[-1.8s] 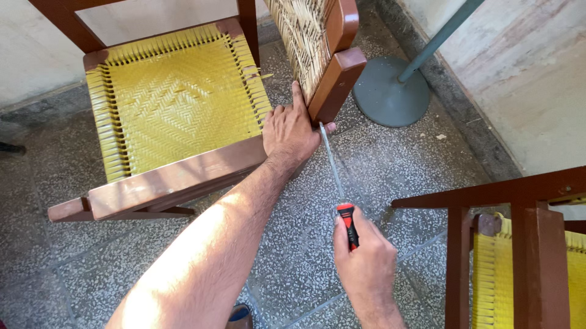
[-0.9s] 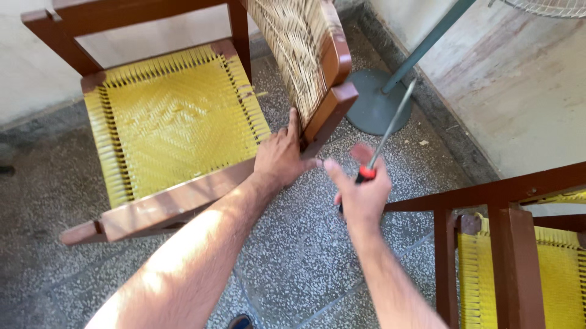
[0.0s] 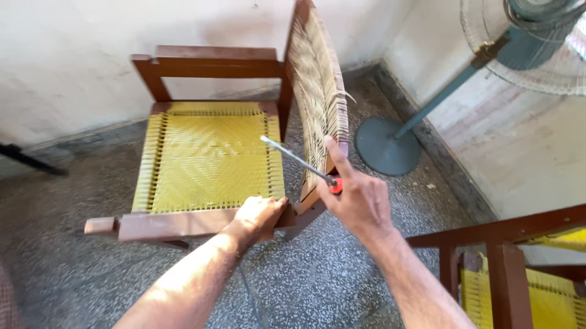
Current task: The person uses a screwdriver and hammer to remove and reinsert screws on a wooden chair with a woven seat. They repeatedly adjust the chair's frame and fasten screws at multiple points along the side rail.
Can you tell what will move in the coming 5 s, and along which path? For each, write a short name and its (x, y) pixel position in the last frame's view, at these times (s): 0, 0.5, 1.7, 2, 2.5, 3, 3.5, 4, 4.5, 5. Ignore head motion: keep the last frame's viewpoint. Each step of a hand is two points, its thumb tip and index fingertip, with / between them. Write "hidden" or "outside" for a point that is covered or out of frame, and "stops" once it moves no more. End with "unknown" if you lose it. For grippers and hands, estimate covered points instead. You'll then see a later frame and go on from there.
wooden chair with yellow woven seat: (224, 164) (182, 202) (185, 170) (189, 153) (203, 169) (201, 174) (200, 172) (211, 169) (206, 174) (205, 175)
red and black screwdriver: (325, 179) (265, 132) (321, 50) (336, 61) (350, 141) (342, 159) (360, 169) (343, 179) (348, 163) (346, 158)
left hand: (271, 228)/(281, 208) (219, 221)/(217, 214) (283, 210)/(264, 199) (265, 203)/(251, 190) (264, 232)/(250, 220) (261, 241)/(248, 229) (272, 231)/(251, 209) (300, 192)/(293, 184) (305, 192)/(296, 183) (306, 191)/(297, 182)
right hand: (321, 182)/(333, 139) (257, 146)/(273, 111) (303, 70)/(314, 56) (319, 79)/(329, 76) (332, 147)/(341, 147) (328, 164)/(334, 162) (348, 170)/(357, 167) (357, 189)/(357, 177) (359, 152)/(362, 149) (357, 146)/(360, 144)

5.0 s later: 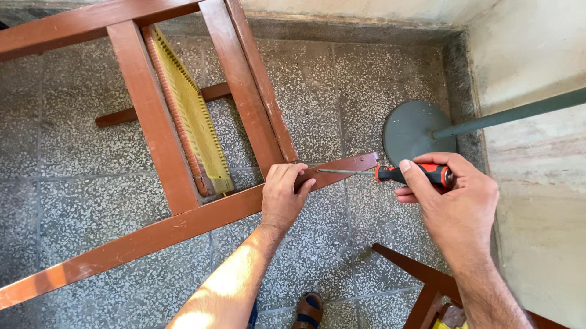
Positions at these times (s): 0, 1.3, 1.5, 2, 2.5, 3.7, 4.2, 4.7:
wooden chair with yellow woven seat: (190, 119) (183, 120) (183, 118) (181, 120) stops
red and black screwdriver: (383, 174) (351, 161) (347, 157) (352, 162) (348, 167) (343, 173) (330, 173) (330, 170)
left hand: (312, 182)/(305, 168) (313, 175)/(311, 168) (312, 173)/(310, 169) (313, 173)/(311, 169) (313, 191)/(298, 149) (314, 190)/(300, 153) stops
right hand: (406, 165)/(412, 161) (344, 167)/(369, 166) (341, 163)/(368, 159) (350, 167)/(377, 168) (349, 172)/(377, 171) (344, 176)/(359, 166) (358, 184)/(365, 184) (360, 177)/(363, 172)

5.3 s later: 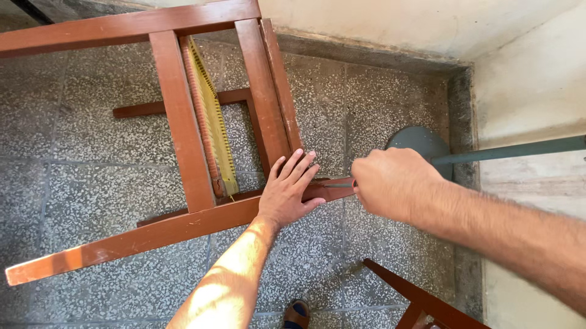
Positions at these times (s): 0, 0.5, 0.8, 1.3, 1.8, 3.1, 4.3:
wooden chair with yellow woven seat: (211, 123) (213, 127) (209, 119) (201, 114) stops
red and black screwdriver: (353, 186) (362, 202) (357, 203) (339, 195) (331, 198) (349, 220) (345, 202)
small metal screw: hidden (326, 189) (321, 181) (314, 173) (315, 180) (320, 179) (315, 177)
left hand: (323, 202)/(316, 166) (323, 203)/(316, 169) (319, 198)/(313, 163) (314, 195)/(307, 159) (331, 192)/(337, 197) (329, 200)/(339, 199) (330, 195)/(338, 198)
right hand: (362, 192)/(377, 190) (367, 204)/(381, 210) (356, 207)/(375, 209) (346, 219)/(356, 215) (340, 221)/(344, 225) (348, 227)/(356, 231) (351, 210)/(357, 210)

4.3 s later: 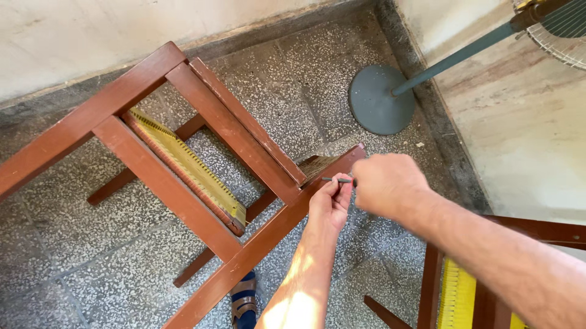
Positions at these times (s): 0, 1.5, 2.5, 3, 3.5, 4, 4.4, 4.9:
red and black screwdriver: (353, 182) (357, 206) (360, 206) (356, 189) (349, 180) (357, 183) (354, 185) (361, 186)
right hand: (367, 192)/(371, 188) (355, 198)/(352, 208) (365, 207)/(363, 220) (359, 190)/(372, 203) (347, 171)/(363, 187) (360, 185)/(363, 188) (349, 194)/(354, 184) (369, 197)/(382, 196)

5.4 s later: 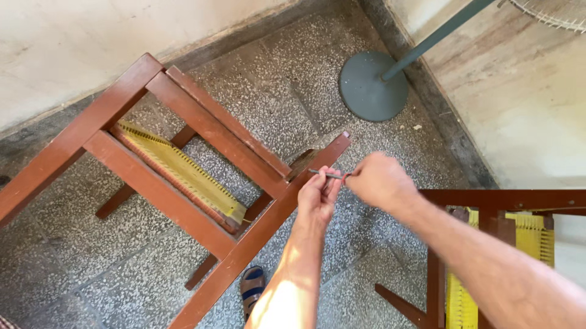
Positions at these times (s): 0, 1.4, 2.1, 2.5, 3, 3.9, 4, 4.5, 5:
red and black screwdriver: (346, 177) (353, 185) (353, 183) (350, 181) (352, 179) (346, 175) (346, 173) (330, 173) (348, 175)
right hand: (346, 177)/(352, 178) (359, 195)/(366, 190) (357, 192)/(369, 192) (355, 190)/(366, 191) (355, 190)/(364, 187) (353, 182)/(364, 182) (345, 181)/(353, 180) (350, 192)/(354, 193) (350, 180)/(355, 187)

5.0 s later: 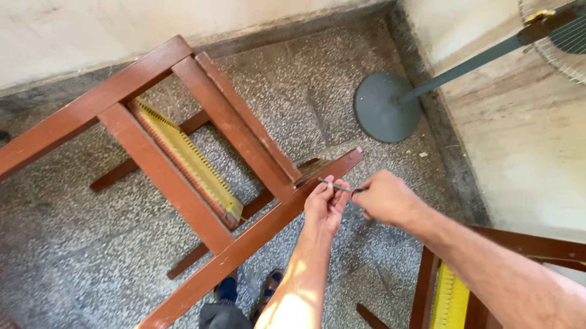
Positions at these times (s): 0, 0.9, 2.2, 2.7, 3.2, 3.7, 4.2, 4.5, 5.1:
wooden chair with yellow woven seat: (190, 164) (190, 164) (208, 161) (211, 158) (212, 160) stops
red and black screwdriver: (353, 191) (347, 189) (253, 224) stops
left hand: (328, 185)/(331, 178) (324, 184)/(328, 179) (282, 200)/(278, 171) (282, 197)/(278, 170) stops
right hand: (357, 197)/(361, 205) (367, 209)/(371, 207) (319, 182)/(323, 180) (318, 182)/(324, 178) stops

